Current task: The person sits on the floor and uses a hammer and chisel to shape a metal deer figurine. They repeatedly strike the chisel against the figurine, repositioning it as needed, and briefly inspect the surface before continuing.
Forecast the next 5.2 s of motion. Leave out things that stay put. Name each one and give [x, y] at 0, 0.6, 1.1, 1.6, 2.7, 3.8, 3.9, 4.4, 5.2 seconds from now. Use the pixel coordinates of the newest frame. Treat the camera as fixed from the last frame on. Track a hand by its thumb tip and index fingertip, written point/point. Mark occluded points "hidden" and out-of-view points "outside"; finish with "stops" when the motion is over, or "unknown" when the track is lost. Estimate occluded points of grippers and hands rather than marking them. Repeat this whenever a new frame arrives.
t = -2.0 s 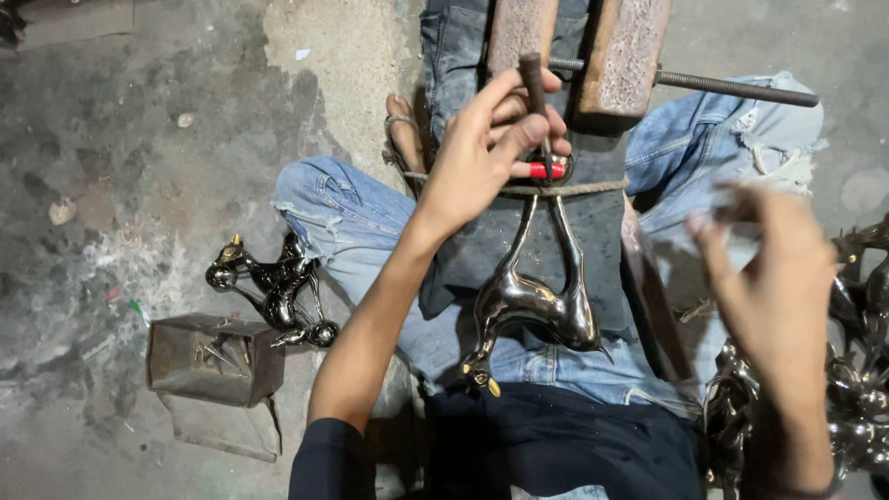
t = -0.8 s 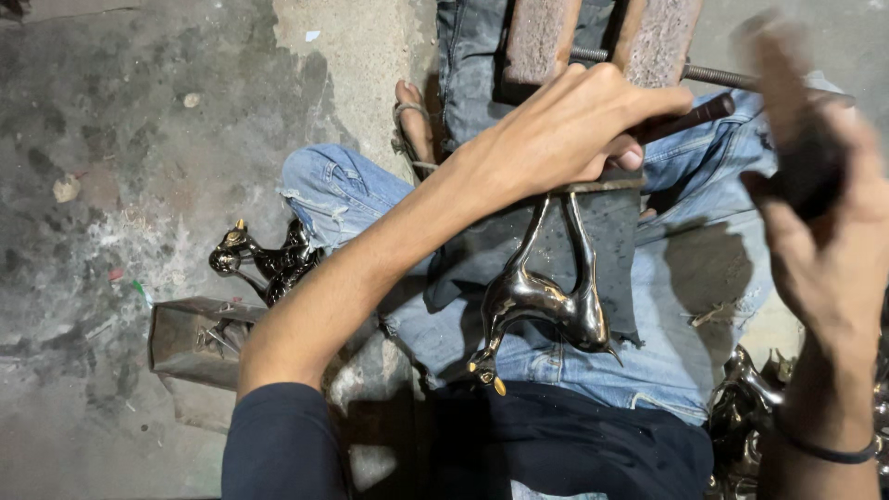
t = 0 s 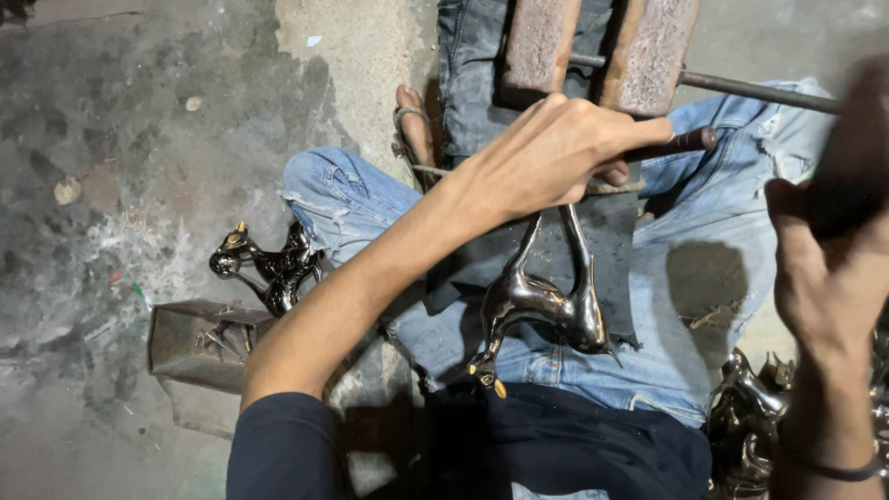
metal chisel: [642, 150] [642, 166] [643, 159] [647, 129] [637, 138] [581, 163] [580, 154] [642, 161] [648, 179]
wooden mallet stick: [853, 153] [761, 196] [751, 200] [827, 152] [785, 119] [731, 156] [833, 132] [794, 171] [833, 229]
left hand: [613, 168]/[679, 130] [594, 159]/[670, 144] [610, 158]/[676, 134] [627, 152]/[678, 96] [609, 157]/[651, 114] [585, 166]/[597, 139] [589, 168]/[603, 134] [602, 171]/[673, 134] [614, 169]/[684, 156]
right hand: [781, 200]/[824, 151] [772, 235]/[829, 198] [737, 243]/[783, 197] [752, 200]/[809, 170] [806, 166]/[844, 129] [792, 181]/[804, 116] [784, 193]/[800, 132] [725, 220]/[776, 186] [737, 237]/[823, 212]

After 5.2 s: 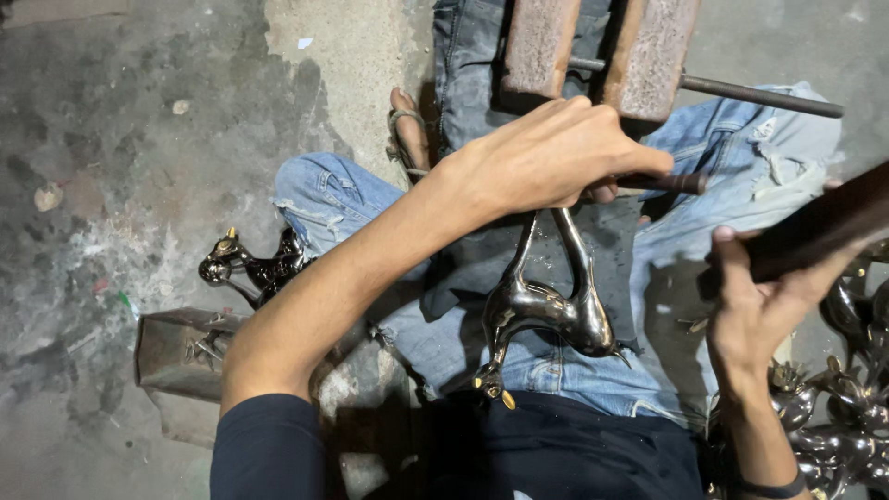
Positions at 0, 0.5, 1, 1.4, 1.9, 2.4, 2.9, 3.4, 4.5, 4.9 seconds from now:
metal chisel: [639, 181] [598, 128] [635, 134] [632, 153] [626, 163] [629, 171] [615, 134] [635, 130] [603, 127] [577, 149]
wooden mallet stick: [820, 229] [824, 216] [858, 180] [875, 151] [800, 158] [865, 221] [770, 190] [877, 142] [831, 17] [710, 75]
left hand: [605, 171]/[674, 158] [589, 150]/[614, 113] [612, 151]/[648, 110] [609, 174]/[644, 133] [605, 179]/[644, 141] [612, 182]/[654, 153] [603, 151]/[645, 115] [609, 148]/[649, 107] [581, 142]/[603, 107] [573, 158]/[581, 131]
right hand: [726, 237]/[808, 212] [734, 224]/[763, 207] [794, 157]/[820, 120] [791, 167]/[809, 96] [777, 186]/[781, 131] [804, 193]/[820, 211] [730, 227]/[773, 171] [810, 130]/[835, 116] [753, 69]/[745, 39] [743, 83]/[721, 38]

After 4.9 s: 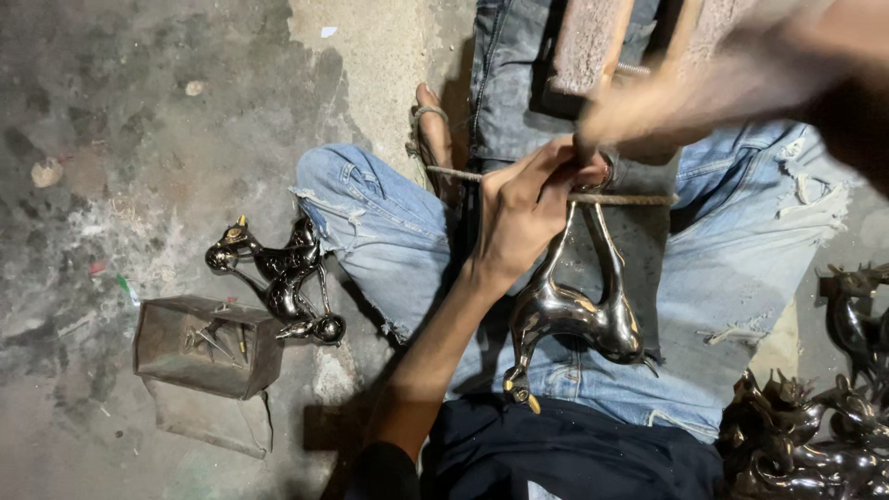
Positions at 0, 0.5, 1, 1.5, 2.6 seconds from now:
metal chisel: [582, 158] [568, 152] [527, 240] [540, 179] [610, 167]
wooden mallet stick: [715, 94] [678, 157] [766, 234] [840, 216] [847, 90]
left hand: [577, 167]/[588, 140] [559, 174]/[571, 146] [553, 259]/[552, 263] [567, 195]/[568, 180] [606, 187]/[620, 145]
right hand: [747, 105]/[728, 59] [748, 141]/[698, 69] [702, 278]/[725, 258] [743, 234]/[770, 224] [767, 125]/[777, 100]

